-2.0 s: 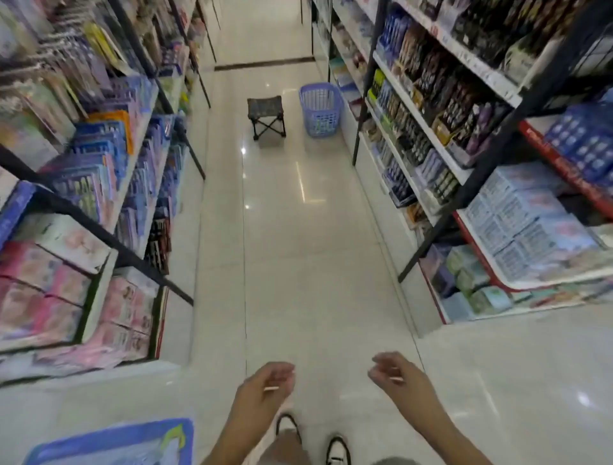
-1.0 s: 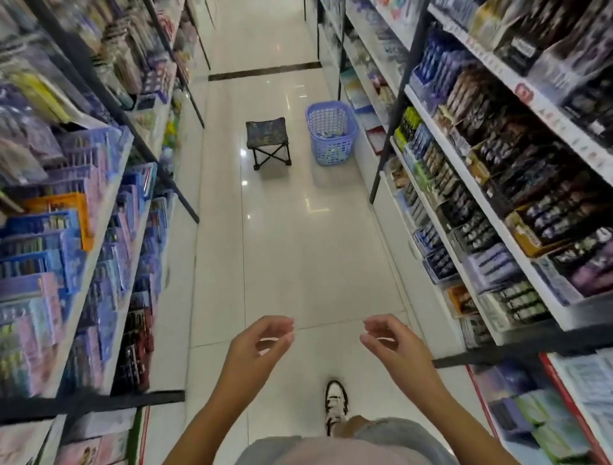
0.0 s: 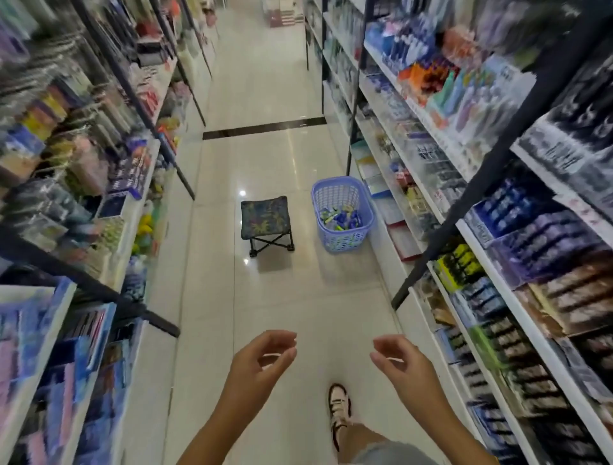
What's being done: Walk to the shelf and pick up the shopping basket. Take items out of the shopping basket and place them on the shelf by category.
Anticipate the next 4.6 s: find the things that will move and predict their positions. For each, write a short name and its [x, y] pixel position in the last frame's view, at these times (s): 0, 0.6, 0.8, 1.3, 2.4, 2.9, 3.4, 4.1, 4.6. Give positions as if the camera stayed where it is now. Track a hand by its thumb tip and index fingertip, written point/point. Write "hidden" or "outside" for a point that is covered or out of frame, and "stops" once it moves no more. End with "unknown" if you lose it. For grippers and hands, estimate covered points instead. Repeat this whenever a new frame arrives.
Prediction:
left hand: [292, 351]/[296, 341] [271, 204]/[273, 197] [276, 160]/[278, 154] [314, 121]/[317, 121] [328, 202]/[328, 205] [329, 225]/[331, 229] [322, 224]/[322, 223] [344, 211]/[347, 206] [345, 212]/[348, 205]
right hand: [370, 354]/[371, 345] [314, 198]/[315, 193] [319, 186]/[321, 182] [337, 138]/[339, 134] [333, 216]/[341, 220] [322, 231]/[336, 226] [325, 222]/[333, 222] [353, 216]/[360, 215] [346, 213]/[354, 212]

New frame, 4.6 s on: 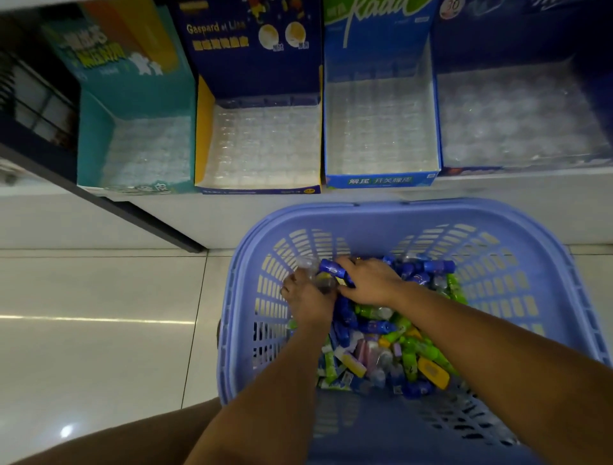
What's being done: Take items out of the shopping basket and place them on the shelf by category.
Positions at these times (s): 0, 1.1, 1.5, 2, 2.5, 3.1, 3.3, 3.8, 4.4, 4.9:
left hand: [332, 285]/[302, 270] [322, 312]/[302, 305] [343, 318]/[319, 326] [316, 281]/[319, 308] [314, 298]/[299, 280] [319, 288]/[310, 288] [325, 285]/[315, 288] [357, 302]/[353, 317] [401, 350]/[380, 329] [368, 313]/[359, 305]
right hand: [337, 284]/[334, 258] [395, 378]/[385, 372] [386, 391]/[376, 385] [408, 388]/[433, 386] [353, 280]/[351, 291] [333, 299]/[328, 279] [334, 295]/[332, 282] [350, 328]/[363, 334] [400, 290]/[393, 273] [370, 282]/[378, 261]

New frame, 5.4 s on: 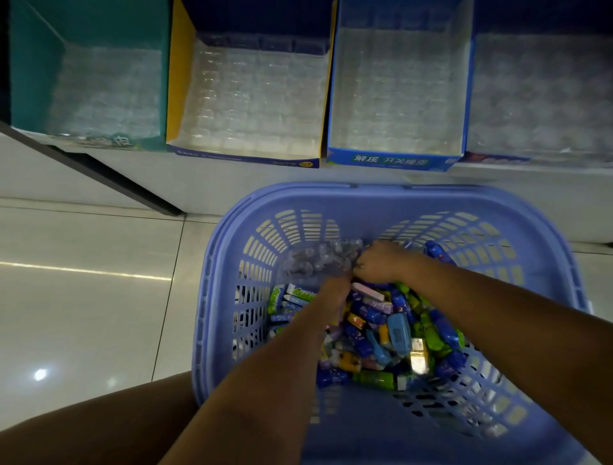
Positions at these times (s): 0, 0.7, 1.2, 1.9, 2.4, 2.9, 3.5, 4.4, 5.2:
blue bottle-shaped eraser: hidden hidden hidden hidden [476, 333] [506, 258] outside outside outside
yellow eraser with white top: hidden hidden hidden hidden [434, 295] [407, 250] [536, 123] [541, 109] outside
blue eraser with clear cap: hidden hidden hidden hidden [404, 294] [376, 251] [499, 141] [511, 113] [507, 157]
left hand: [351, 268]/[358, 273] [405, 345]/[388, 319] [387, 345]/[391, 304] [494, 323]/[481, 308] [443, 273]/[451, 284] [432, 233]/[436, 232] [590, 136]/[574, 128] [539, 121]/[546, 120] [599, 132]/outside
right hand: [351, 268]/[362, 270] [407, 375]/[403, 337] [416, 359]/[419, 322] [431, 356]/[425, 323] [445, 282]/[462, 286] [485, 287]/[486, 228] outside outside outside

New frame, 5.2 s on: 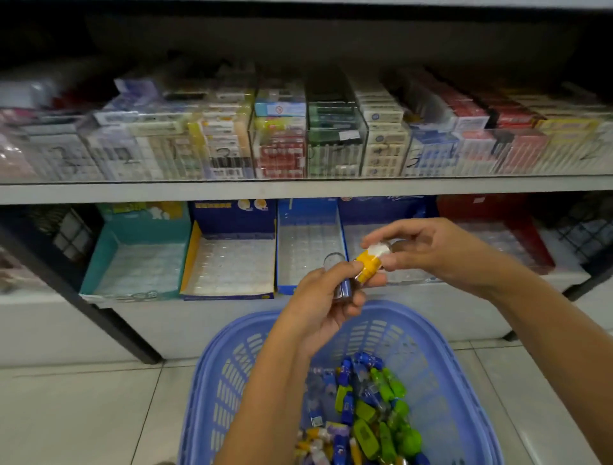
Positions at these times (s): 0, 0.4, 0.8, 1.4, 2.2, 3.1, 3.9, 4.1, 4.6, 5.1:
yellow eraser with white top: [371, 262] [295, 250] [226, 227] [210, 234] stops
blue eraser with clear cap: [339, 277] [266, 285] [230, 290] [229, 289] [261, 228] [264, 233] stops
blue bottle-shaped eraser: hidden hidden hidden hidden hidden hidden [351, 399] [380, 315] [415, 216] [408, 218]
pink and light blue eraser: hidden hidden hidden hidden hidden hidden [342, 442] [358, 350] [397, 271] [392, 270]
left hand: [362, 266]/[375, 271] [263, 268]/[275, 276] [232, 280]/[242, 283] [218, 277]/[244, 276] [266, 294]/[246, 265] [297, 360]/[304, 354] [342, 450]/[332, 444] [361, 354]/[355, 346] [395, 263]/[390, 267] [391, 262]/[383, 264]
right hand: [379, 263]/[360, 241] [291, 239]/[300, 233] [224, 219]/[229, 210] [207, 227]/[211, 222] [263, 224]/[261, 218] [316, 334]/[314, 335] [350, 415]/[345, 391] [377, 315]/[373, 302] [405, 214]/[413, 205] [398, 212]/[407, 199]

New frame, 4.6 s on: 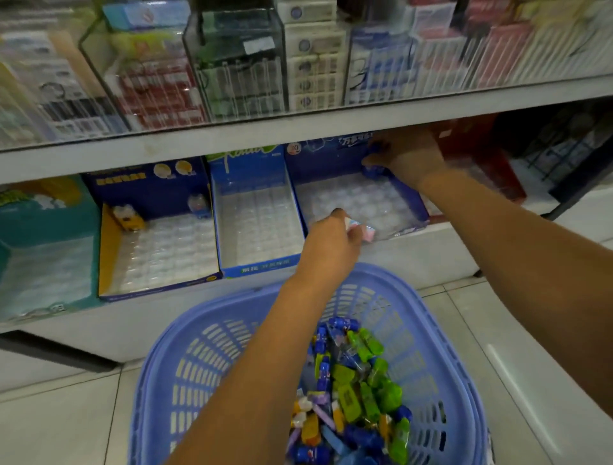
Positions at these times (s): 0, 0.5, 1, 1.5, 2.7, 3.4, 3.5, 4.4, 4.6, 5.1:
blue bottle-shaped eraser: [374, 161] [368, 166] [367, 166] [364, 169] hidden hidden hidden [369, 163] stops
pink and light blue eraser: [360, 230] [356, 230] [355, 229] [354, 226] [280, 176] [270, 173] [269, 173] [260, 181] stops
left hand: [357, 221]/[351, 226] [353, 220]/[344, 224] [353, 218]/[344, 221] [355, 215]/[346, 220] [273, 250]/[262, 221] [300, 259]/[256, 208] [299, 259]/[260, 209] [291, 240]/[261, 210] [287, 292]/[279, 313] [313, 459]/[310, 435]
right hand: [364, 161]/[373, 149] [356, 159]/[365, 143] [355, 153]/[373, 145] [352, 163]/[371, 139] [272, 171]/[270, 172] unknown

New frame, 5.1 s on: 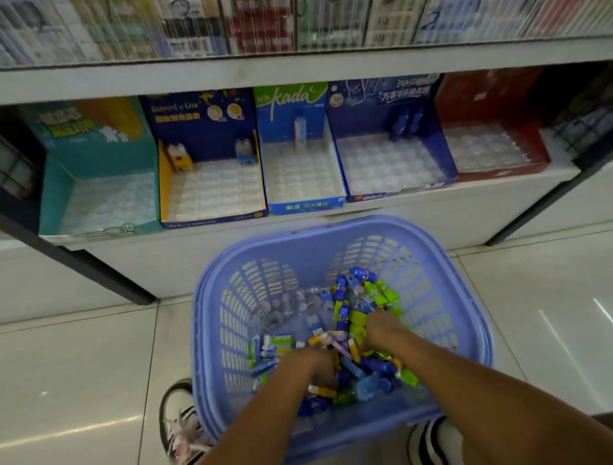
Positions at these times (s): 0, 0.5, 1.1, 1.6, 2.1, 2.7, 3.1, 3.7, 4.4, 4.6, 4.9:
lime green push eraser: hidden hidden hidden hidden [259, 247] [58, 164] [58, 168] [67, 171] outside stops
lime green push eraser: hidden [314, 304] [306, 297] [287, 309] [144, 240] [47, 256] [42, 240] [70, 234] [42, 229] [42, 224] [75, 170]
left hand: [335, 380]/[330, 364] [320, 303]/[311, 317] [325, 301]/[320, 312] [285, 278]/[300, 300] [119, 218]/[156, 211] [34, 248]/[55, 230] [39, 236]/[27, 222] [61, 229]/[58, 218] [39, 218]/[38, 217] [43, 211]/[32, 212] [69, 214]/[62, 198]
right hand: [362, 341]/[373, 328] [366, 315]/[365, 315] [381, 313]/[383, 307] [370, 323]/[374, 320] [265, 249]/[283, 238] [63, 160]/[54, 144] [59, 162]/[54, 149] [68, 164]/[57, 150] [37, 224]/[21, 212] [50, 230]/[15, 206] [68, 172]/[63, 151]

